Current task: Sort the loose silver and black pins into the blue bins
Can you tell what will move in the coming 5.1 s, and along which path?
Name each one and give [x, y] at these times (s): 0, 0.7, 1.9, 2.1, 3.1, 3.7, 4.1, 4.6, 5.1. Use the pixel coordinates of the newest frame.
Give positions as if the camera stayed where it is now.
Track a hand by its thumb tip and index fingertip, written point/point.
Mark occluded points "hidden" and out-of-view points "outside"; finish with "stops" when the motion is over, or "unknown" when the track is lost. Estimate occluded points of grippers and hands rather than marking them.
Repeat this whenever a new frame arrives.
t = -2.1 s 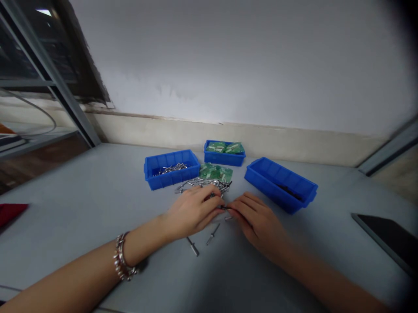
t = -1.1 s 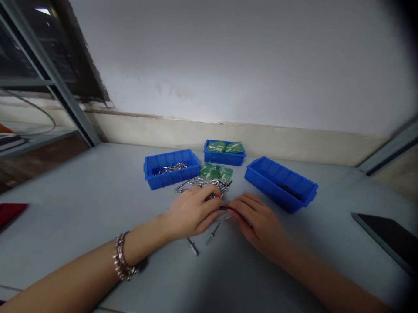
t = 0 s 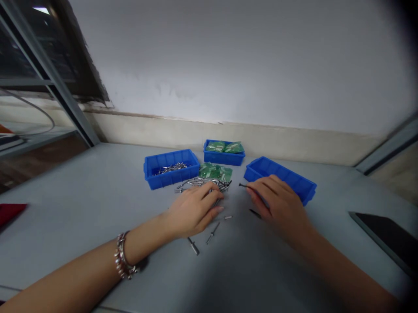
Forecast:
left hand: [221, 209]/[224, 200] [221, 206]/[220, 206] stops
right hand: [250, 190]/[246, 190] [275, 175]/[278, 185] [229, 210]/[220, 192] [228, 210]/[220, 195] [230, 208]/[223, 195] [231, 206]/[224, 196] [232, 206]/[223, 198] [232, 204]/[224, 207] [232, 204]/[224, 199]

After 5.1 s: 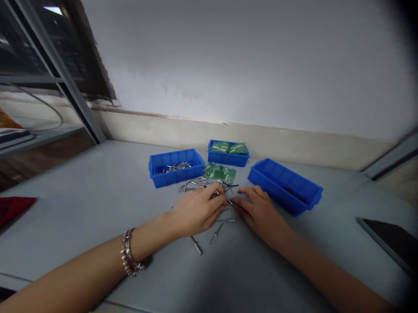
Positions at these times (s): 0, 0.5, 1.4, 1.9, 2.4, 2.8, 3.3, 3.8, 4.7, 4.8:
right hand: [238, 205]/[230, 200] [236, 207]/[226, 204] [238, 209]/[227, 206] [239, 209]/[228, 198] [237, 215]/[229, 205] [239, 206]/[233, 205] [241, 204]/[235, 205] [241, 206]/[235, 209] stops

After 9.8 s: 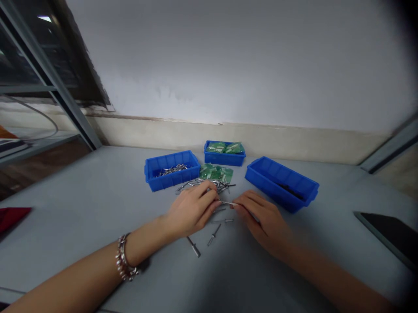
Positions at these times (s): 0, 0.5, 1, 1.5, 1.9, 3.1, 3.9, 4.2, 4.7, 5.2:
silver rivet pin: [229, 203] [226, 202] [199, 174] hidden hidden hidden hidden hidden hidden hidden
silver rivet pin: [225, 221] [225, 221] [225, 221] [225, 221] [225, 221] [225, 221] [227, 214] [225, 209] [224, 211] [225, 205]
left hand: [218, 202]/[218, 203] [217, 199]/[217, 199] [199, 177]/[199, 175] [177, 161]/[176, 160] [176, 166]/[174, 166] [209, 198]/[214, 196] [215, 204]/[216, 201] [218, 213]/[214, 209] [220, 216]/[215, 211] [219, 209]/[214, 207]
right hand: [237, 206]/[232, 213] [232, 209]/[229, 213] [232, 210]/[226, 212] [234, 212]/[226, 213] [234, 214]/[226, 216] [234, 211]/[229, 208] [232, 214]/[228, 218] [234, 208]/[230, 212] stops

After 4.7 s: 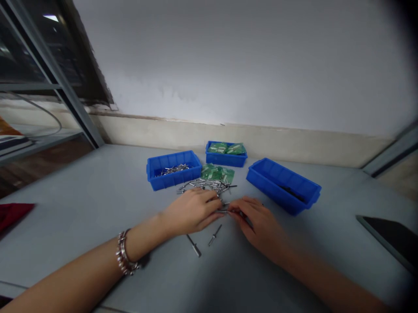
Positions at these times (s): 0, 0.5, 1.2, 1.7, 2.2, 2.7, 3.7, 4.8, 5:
silver rivet pin: [226, 211] [227, 205] stops
left hand: [222, 216]/[216, 211] [221, 209]/[216, 207] [220, 201]/[214, 200] [218, 203]/[215, 203] [219, 202]/[216, 203] [219, 202]/[216, 202] [216, 201]/[216, 200] [219, 203]/[217, 202] [219, 204]/[217, 204]
right hand: [234, 211]/[228, 215] [235, 209]/[230, 209] [237, 205]/[232, 209] [236, 206]/[232, 209] [238, 205]/[233, 207] [238, 205]/[234, 209] [239, 207]/[236, 211] [238, 208]/[234, 213] [239, 205]/[234, 210]

